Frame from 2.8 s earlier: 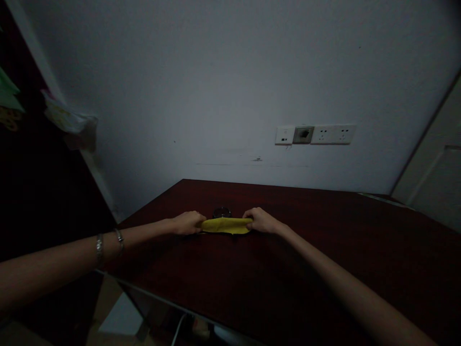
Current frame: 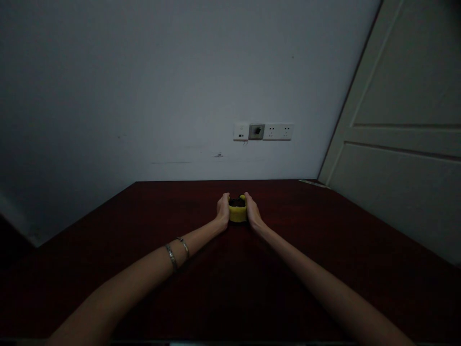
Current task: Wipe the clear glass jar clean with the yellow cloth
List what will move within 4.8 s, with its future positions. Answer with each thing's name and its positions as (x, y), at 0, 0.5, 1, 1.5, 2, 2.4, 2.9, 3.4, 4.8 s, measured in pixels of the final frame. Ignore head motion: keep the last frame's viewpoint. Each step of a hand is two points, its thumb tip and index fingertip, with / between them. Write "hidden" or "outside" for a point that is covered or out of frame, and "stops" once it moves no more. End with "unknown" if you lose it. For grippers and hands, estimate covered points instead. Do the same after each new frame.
yellow cloth with black trim: (238, 213) (247, 219) (247, 222) (247, 222) (244, 222) (241, 222) (252, 213) (262, 182) hidden
clear glass jar: (237, 204) (250, 208) (251, 209) (251, 209) (249, 215) (249, 215) (249, 215) (249, 215) (244, 214)
right hand: (239, 196)/(237, 196) (253, 199)/(245, 200) (254, 201)/(246, 201) (252, 203)/(247, 200) (254, 205)/(251, 199) (254, 225)/(248, 217) (259, 204)/(259, 205) (266, 168)/(265, 171) unknown

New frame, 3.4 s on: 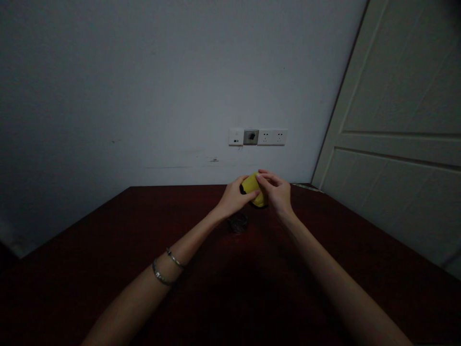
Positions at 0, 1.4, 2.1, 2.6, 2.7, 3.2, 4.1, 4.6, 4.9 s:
yellow cloth with black trim: (254, 188) hidden (269, 206) (262, 199) (263, 199) (260, 184) (240, 194) stops
clear glass jar: (238, 222) (237, 220) (237, 220) (239, 192) (238, 187) (232, 185) (226, 195) stops
left hand: (258, 192)/(254, 179) (239, 234)/(234, 211) (242, 234)/(237, 215) (245, 207)/(239, 190) (244, 202)/(239, 186) (229, 190)/(239, 188) (223, 186)/(234, 195) stops

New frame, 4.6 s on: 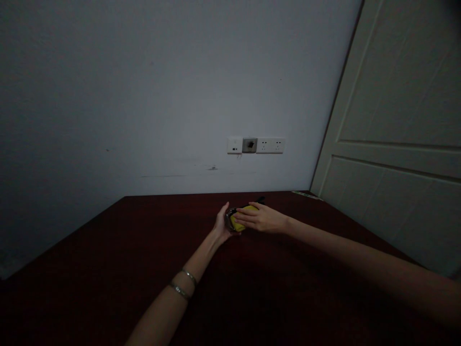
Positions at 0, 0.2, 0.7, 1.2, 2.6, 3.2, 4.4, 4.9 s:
yellow cloth with black trim: (244, 215) (244, 215) (244, 216) (242, 212) hidden (262, 188) (237, 212) (239, 209)
clear glass jar: (233, 220) (232, 220) (233, 221) (231, 217) (229, 203) (229, 198) (228, 216) (229, 215)
left hand: (229, 203)/(240, 214) (229, 203)/(239, 214) (231, 205)/(240, 215) (228, 201)/(236, 210) (225, 195)/(232, 195) (227, 187)/(237, 195) (231, 196)/(243, 218) (233, 198)/(243, 216)

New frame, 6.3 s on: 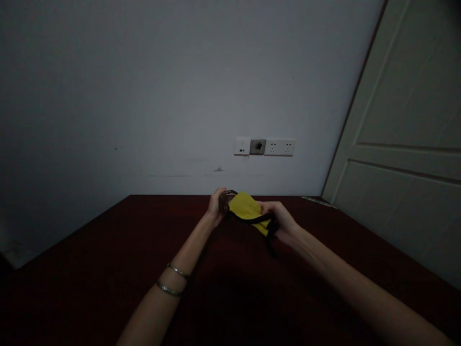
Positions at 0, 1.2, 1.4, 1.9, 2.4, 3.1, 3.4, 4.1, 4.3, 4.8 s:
yellow cloth with black trim: (251, 211) (244, 205) (232, 209) (234, 211) (237, 211) (240, 212) (241, 212) (239, 222) (239, 216) (245, 207)
clear glass jar: (227, 201) (229, 202) (229, 202) (227, 203) (226, 199) (227, 219) (229, 222) (234, 216) (232, 212) (226, 205)
right hand: (260, 214)/(243, 210) (245, 216)/(232, 210) (240, 222)/(228, 208) (234, 216)/(229, 213) unknown

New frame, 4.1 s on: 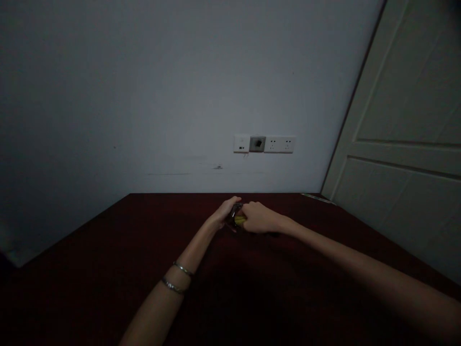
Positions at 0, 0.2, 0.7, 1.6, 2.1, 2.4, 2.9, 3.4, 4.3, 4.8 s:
yellow cloth with black trim: (241, 220) (240, 214) (246, 205) (238, 215) (247, 214) (233, 208) (241, 208) (254, 196) (247, 207) (242, 215)
clear glass jar: (235, 214) (234, 210) (227, 203) (227, 221) (233, 213) (231, 202) (232, 201) (228, 196) (235, 209) (238, 205)
left hand: (241, 199)/(244, 210) (236, 196)/(239, 205) (229, 190)/(236, 197) (238, 207)/(241, 221) (239, 197)/(239, 209) (232, 189)/(233, 196) (228, 192)/(238, 194) (224, 184)/(233, 190) (240, 193)/(240, 204) (237, 192)/(243, 198)
right hand: (242, 225)/(241, 227) (242, 220)/(237, 224) (255, 208)/(239, 199) (242, 226)/(228, 224) (241, 225)/(233, 215) (237, 213)/(234, 215) (244, 209)/(242, 203) (259, 205)/(251, 193) (248, 223)/(231, 213) (239, 224)/(232, 216)

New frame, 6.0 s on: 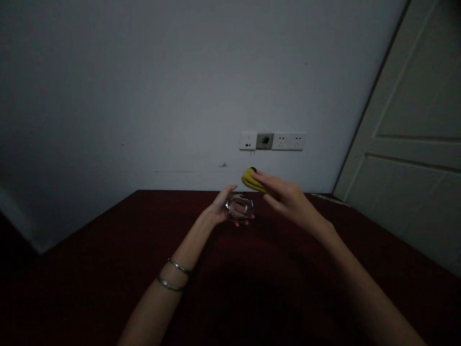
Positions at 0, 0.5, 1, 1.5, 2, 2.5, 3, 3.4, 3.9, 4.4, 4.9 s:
yellow cloth with black trim: (254, 181) (237, 188) (241, 181) (246, 182) (244, 191) (240, 201) (273, 182) (249, 200) (256, 198) (260, 189) (248, 184)
clear glass jar: (240, 207) (239, 208) (239, 202) (235, 196) (232, 194) (229, 193) (234, 193) (229, 188) (238, 192) (239, 194) (237, 199)
left hand: (240, 187)/(253, 206) (241, 186)/(258, 206) (234, 181)/(251, 196) (228, 182)/(243, 188) unknown
right hand: (266, 195)/(250, 175) (254, 209)/(231, 194) (257, 202)/(236, 184) (260, 202)/(239, 185) (255, 208)/(236, 197) (252, 217)/(233, 206) (280, 187)/(268, 169) (247, 198)/(244, 184) (257, 197)/(252, 183) (261, 191)/(258, 172) (258, 201)/(246, 181)

